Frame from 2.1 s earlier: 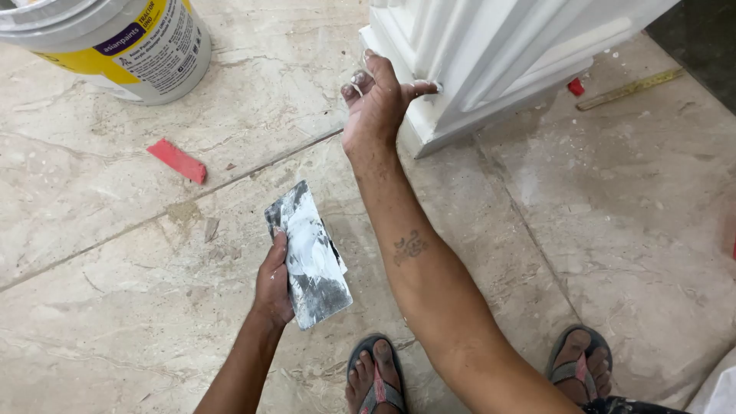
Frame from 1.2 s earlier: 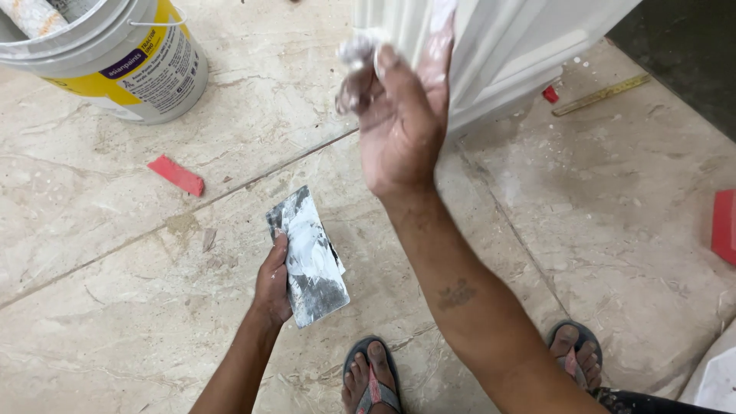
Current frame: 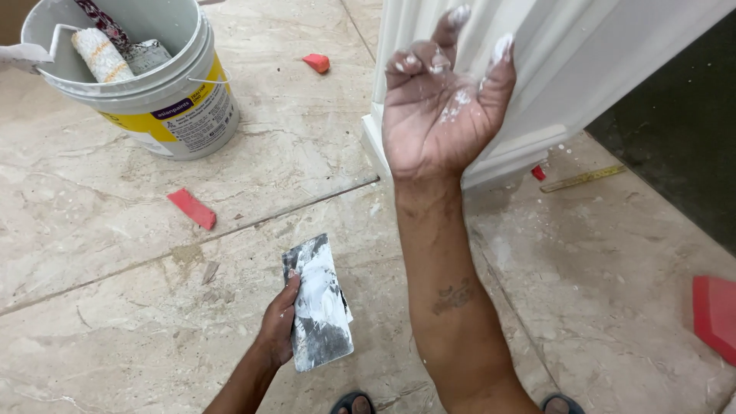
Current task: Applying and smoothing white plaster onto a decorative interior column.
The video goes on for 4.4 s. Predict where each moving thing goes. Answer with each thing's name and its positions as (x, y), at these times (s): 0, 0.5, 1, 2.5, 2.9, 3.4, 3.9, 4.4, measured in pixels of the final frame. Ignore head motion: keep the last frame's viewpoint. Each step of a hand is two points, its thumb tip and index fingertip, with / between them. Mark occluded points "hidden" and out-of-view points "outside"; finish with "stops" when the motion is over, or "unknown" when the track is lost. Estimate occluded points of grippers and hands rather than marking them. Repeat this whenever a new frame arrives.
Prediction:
large metal putty blade: (317, 302) (342, 292) (357, 295) (339, 291) (338, 290) (339, 290) (350, 290) (347, 287)
small metal putty blade: (347, 310) (379, 304) (398, 318) (379, 302) (377, 302) (379, 301) (390, 303) (385, 297)
left hand: (296, 275)/(325, 280) (321, 267)/(347, 270) (338, 260)/(364, 276) (321, 259)/(346, 271) (320, 257)/(347, 270) (319, 258)/(345, 270) (331, 256)/(357, 270) (324, 256)/(352, 265)
right hand: (507, 50)/(472, 32) (412, 279)/(383, 250) (416, 301)/(373, 274) (474, 67)/outside (430, 149)/(474, 83) (426, 201)/(449, 140) (556, 40)/outside (469, 144)/(495, 65)

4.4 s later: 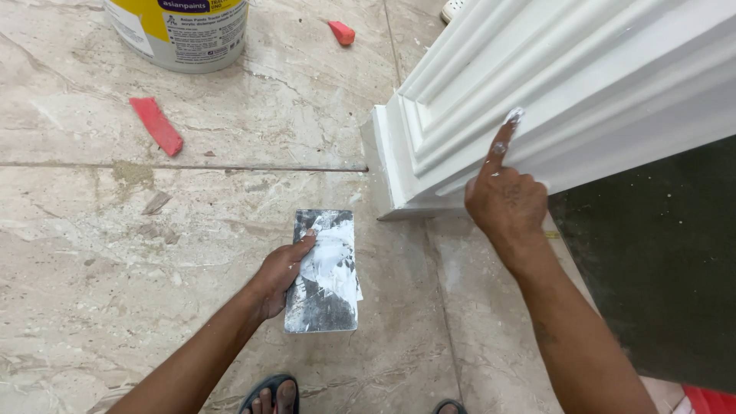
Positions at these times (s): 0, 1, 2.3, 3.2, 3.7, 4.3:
large metal putty blade: (323, 271) (323, 270) (322, 261) (331, 270) (339, 274) (344, 283)
small metal putty blade: (359, 290) (359, 290) (361, 280) (367, 289) (376, 295) (381, 304)
left hand: (312, 235)/(331, 252) (314, 232)/(331, 255) (303, 225)/(329, 237) (319, 234)/(342, 250) (327, 238)/(350, 253) (332, 245)/(356, 260)
right hand: (478, 175)/(523, 120) (528, 93)/(641, 31) (376, 247)/(376, 214) (396, 285)/(373, 260) (595, 141)/(667, 52) (502, 164)/(544, 105)

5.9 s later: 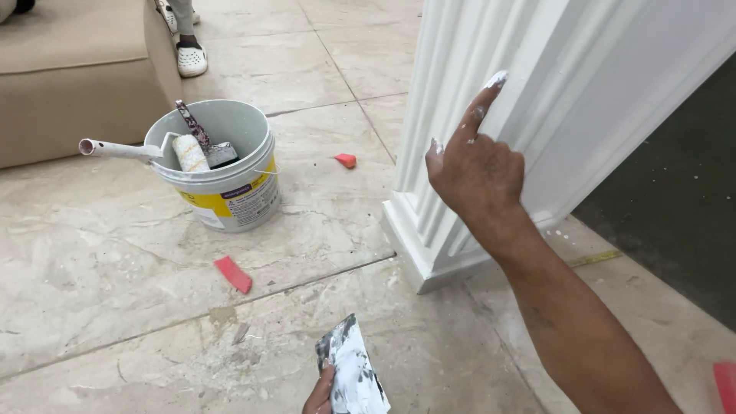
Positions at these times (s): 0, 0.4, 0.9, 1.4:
large metal putty blade: (352, 373) (355, 386) (356, 398) (357, 393)
right hand: (434, 151)/(505, 88) (441, 140)/(511, 87) (423, 200)/(478, 163) (424, 258)/(459, 221)

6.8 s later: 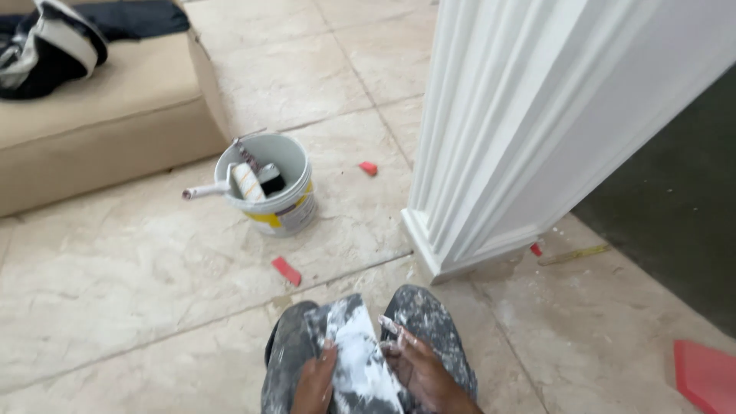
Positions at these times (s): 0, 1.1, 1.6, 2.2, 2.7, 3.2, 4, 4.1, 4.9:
large metal putty blade: (354, 356) (255, 297) (257, 289) (278, 287) stops
small metal putty blade: hidden (421, 361) (409, 356) (403, 262) (407, 230) (440, 126) (478, 73) stops
left hand: (338, 387)/(338, 382) (236, 282)/(251, 289) (250, 276)/(242, 291) (336, 185)/(335, 176) (488, 25)/outside (495, 5)/outside (488, 18)/(488, 14) (485, 20)/(486, 15) (480, 24)/(476, 24)
right hand: (395, 345)/(383, 327) (420, 358)/(429, 344) (408, 349)/(421, 339) (410, 261)/(422, 247) (413, 234)/(417, 221) (450, 133)/(454, 125) (481, 72)/(487, 64) (482, 74)/(487, 67) (485, 75)/(487, 71)

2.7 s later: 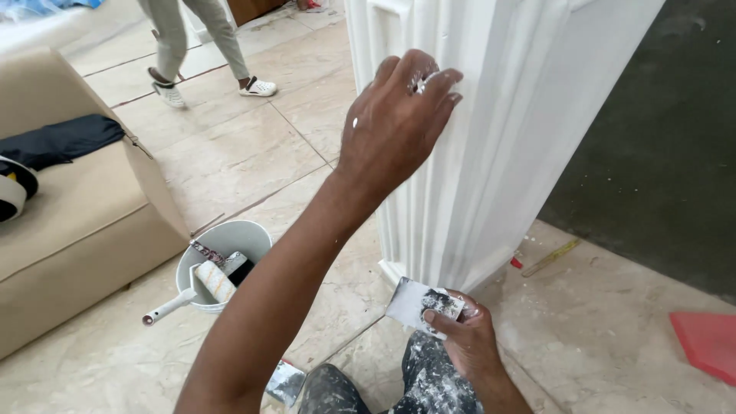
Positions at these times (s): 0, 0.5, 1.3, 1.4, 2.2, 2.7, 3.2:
small metal putty blade: (423, 308) (428, 198) (451, 138) stops
left hand: (457, 102)/(451, 78) (452, 76)/(454, 67) (446, 87)/(445, 83) (444, 89)/(443, 85) (439, 93)/(435, 94) (436, 95)/(433, 92) (443, 95)/(438, 95)
right hand: (431, 313)/(430, 294) (442, 203)/(441, 192) (455, 138)/(457, 127) (457, 139)/(458, 131) stops

